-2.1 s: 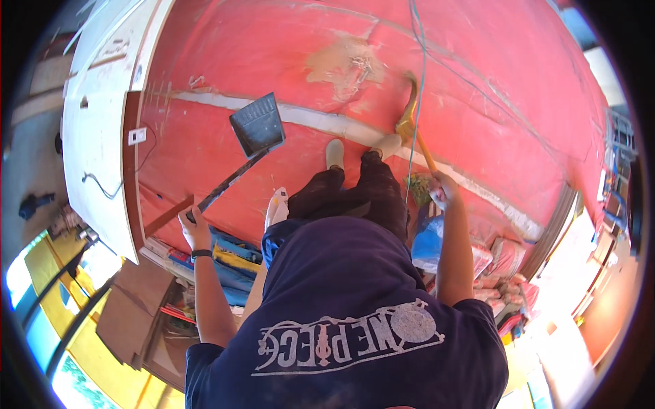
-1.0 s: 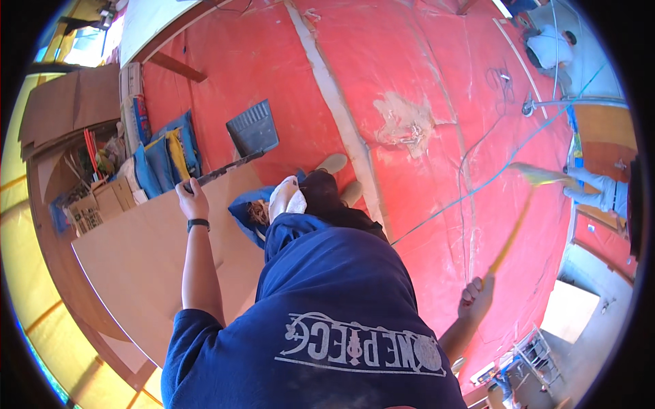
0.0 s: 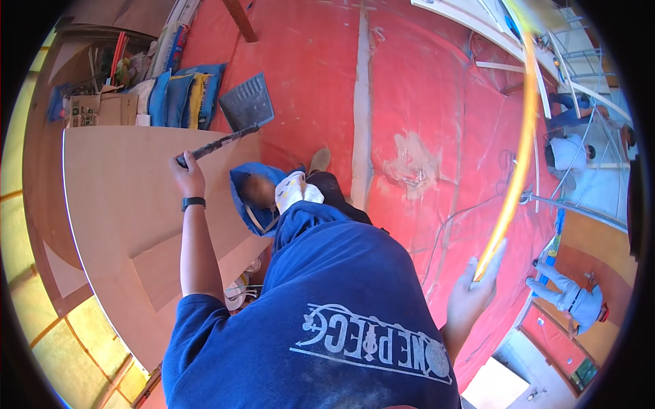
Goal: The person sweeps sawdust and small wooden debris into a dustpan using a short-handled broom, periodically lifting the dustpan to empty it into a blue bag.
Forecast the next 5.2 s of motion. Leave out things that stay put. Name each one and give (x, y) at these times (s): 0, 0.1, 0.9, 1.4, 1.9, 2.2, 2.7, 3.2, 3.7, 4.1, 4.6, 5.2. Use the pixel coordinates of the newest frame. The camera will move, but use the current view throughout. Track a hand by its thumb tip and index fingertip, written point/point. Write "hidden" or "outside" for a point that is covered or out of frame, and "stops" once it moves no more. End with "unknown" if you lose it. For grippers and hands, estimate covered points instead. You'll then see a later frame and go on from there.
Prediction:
yellow-handled grass broom: (529, 112) (464, 85) (331, 113) (365, 80) (402, 113) (403, 67) (431, 84) (447, 48) (444, 64) (447, 38) (452, 53) (463, 59)
black long-handled dustpan: (246, 118) (242, 117) (231, 105) (257, 85) (285, 60) (298, 61) (332, 40) (387, 60) (396, 75) (399, 73) stops
left hand: (188, 150)/(184, 154) (182, 150)/(178, 154) (156, 166)/(156, 170) (172, 113)/(169, 120) (175, 79)/(171, 87) (205, 65)/(198, 73) (275, 20)/(266, 24) (355, 21)/(352, 17) (374, 43)/(371, 40) (375, 50)/(371, 47) stops
right hand: (478, 262)/(505, 241) (458, 234)/(480, 207) (372, 150)/(369, 150) (385, 143)/(385, 139) (412, 155)/(413, 156) (411, 118)/(411, 118) (429, 110)/(429, 112) (432, 61)/(427, 64) (428, 76)/(424, 78) (435, 41)/(433, 41) (437, 62)/(437, 63) (443, 59)/(439, 62)

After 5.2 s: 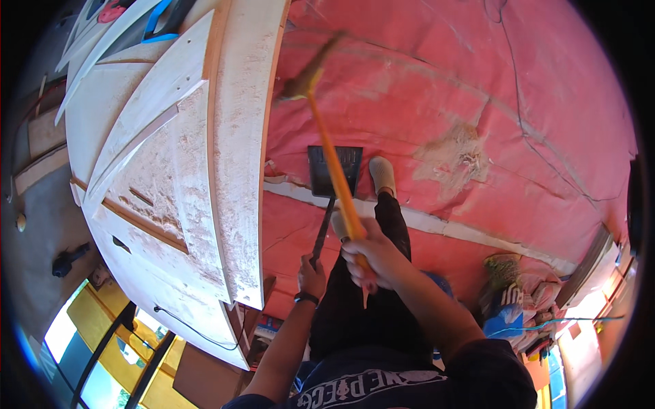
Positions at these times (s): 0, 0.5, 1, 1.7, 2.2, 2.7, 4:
yellow-handled grass broom: (314, 107) (323, 85) (411, 178) (420, 180) (386, 147) (475, 201) (502, 214)
black long-handled dustpan: (334, 188) (328, 194) (322, 217) (310, 254) (326, 251) (344, 261) (326, 306)
left hand: (318, 259)/(311, 255) (314, 259)/(308, 255) (302, 269)/(295, 264) (280, 307)/(274, 305) (279, 302)/(273, 300) (293, 315)/(287, 312) (292, 344)/(289, 343)
right hand: (346, 240)/(347, 223) (374, 139)/(370, 142) (418, 269)/(427, 254) (436, 245)/(438, 246) (420, 206)/(425, 206) (469, 241)/(472, 242) (484, 245)/(487, 248)

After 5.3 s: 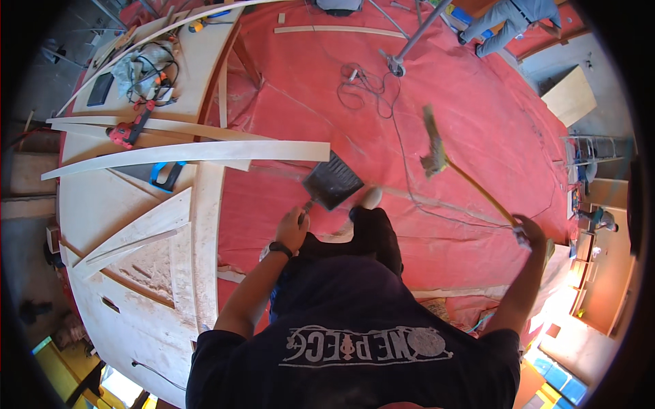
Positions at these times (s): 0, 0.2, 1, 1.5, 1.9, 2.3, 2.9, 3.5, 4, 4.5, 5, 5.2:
yellow-handled grass broom: (453, 167) (488, 202) (515, 225) (501, 124) (490, 171) (479, 236) (509, 200) (526, 230) (495, 240) (521, 256) (528, 250) (519, 257)
black long-handled dustpan: (327, 189) (345, 172) (431, 91) (462, 86) (477, 89) (501, 103) (526, 156) (528, 155) (531, 172) (536, 200) (539, 216) (537, 213)
left hand: (307, 216)/(302, 213) (327, 197)/(323, 193) (407, 87)/(401, 85) (449, 46)/(444, 44) (476, 38)/(471, 35) (510, 64)/(507, 61) (542, 116)/(539, 113) (546, 132)/(544, 130) (555, 150)/(554, 146) (559, 179)/(558, 177) (558, 194)/(558, 191) (554, 188)/(553, 186)
right hand: (515, 228)/(513, 215) (548, 265)/(546, 254) (525, 257)/(524, 257) (494, 148)/(494, 148) (478, 180)/(477, 180) (470, 216)/(470, 220) (496, 199)/(494, 198) (522, 202)/(521, 205) (490, 226)/(489, 226) (524, 234)/(521, 237) (523, 240)/(523, 241) (519, 243)/(519, 243)

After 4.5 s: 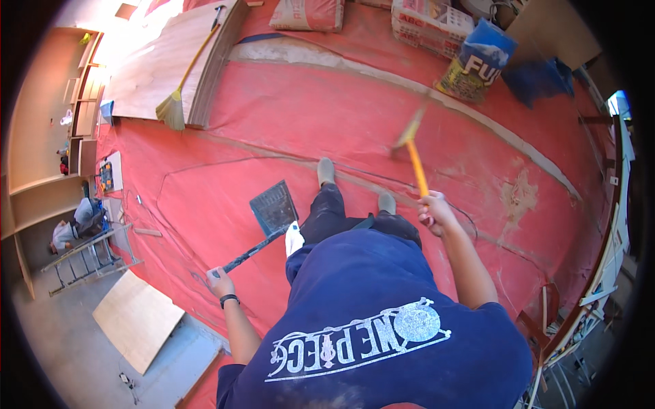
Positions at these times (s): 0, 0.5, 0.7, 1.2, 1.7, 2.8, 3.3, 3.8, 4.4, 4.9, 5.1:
yellow-handled grass broom: (411, 145) (304, 120) (353, 120) (219, 105) (260, 126) (256, 68) (250, 57) (376, 85) (343, 53) (443, 106) (458, 105)
black long-handled dustpan: (276, 220) (257, 183) (255, 187) (271, 212) (278, 211) (244, 152) (228, 122) (234, 115) (252, 95) (278, 93) (289, 96)
left hand: (218, 267)/(217, 269) (205, 232)/(204, 235) (219, 241)/(218, 243) (270, 246)/(270, 245) (275, 252)/(275, 252) (215, 201)/(218, 203) (192, 179)/(193, 182) (193, 139)/(194, 141) (203, 114)/(203, 116) (203, 109)/(203, 112) (226, 92)/(226, 95)
right hand: (421, 199)/(424, 193) (337, 150)/(338, 150) (368, 154)/(370, 155) (258, 123)/(260, 122) (303, 134)/(304, 135) (309, 95)/(309, 91) (285, 60)/(291, 60) (412, 123)/(418, 130) (388, 100)/(390, 97) (464, 155)/(464, 154) (469, 151)/(469, 153)

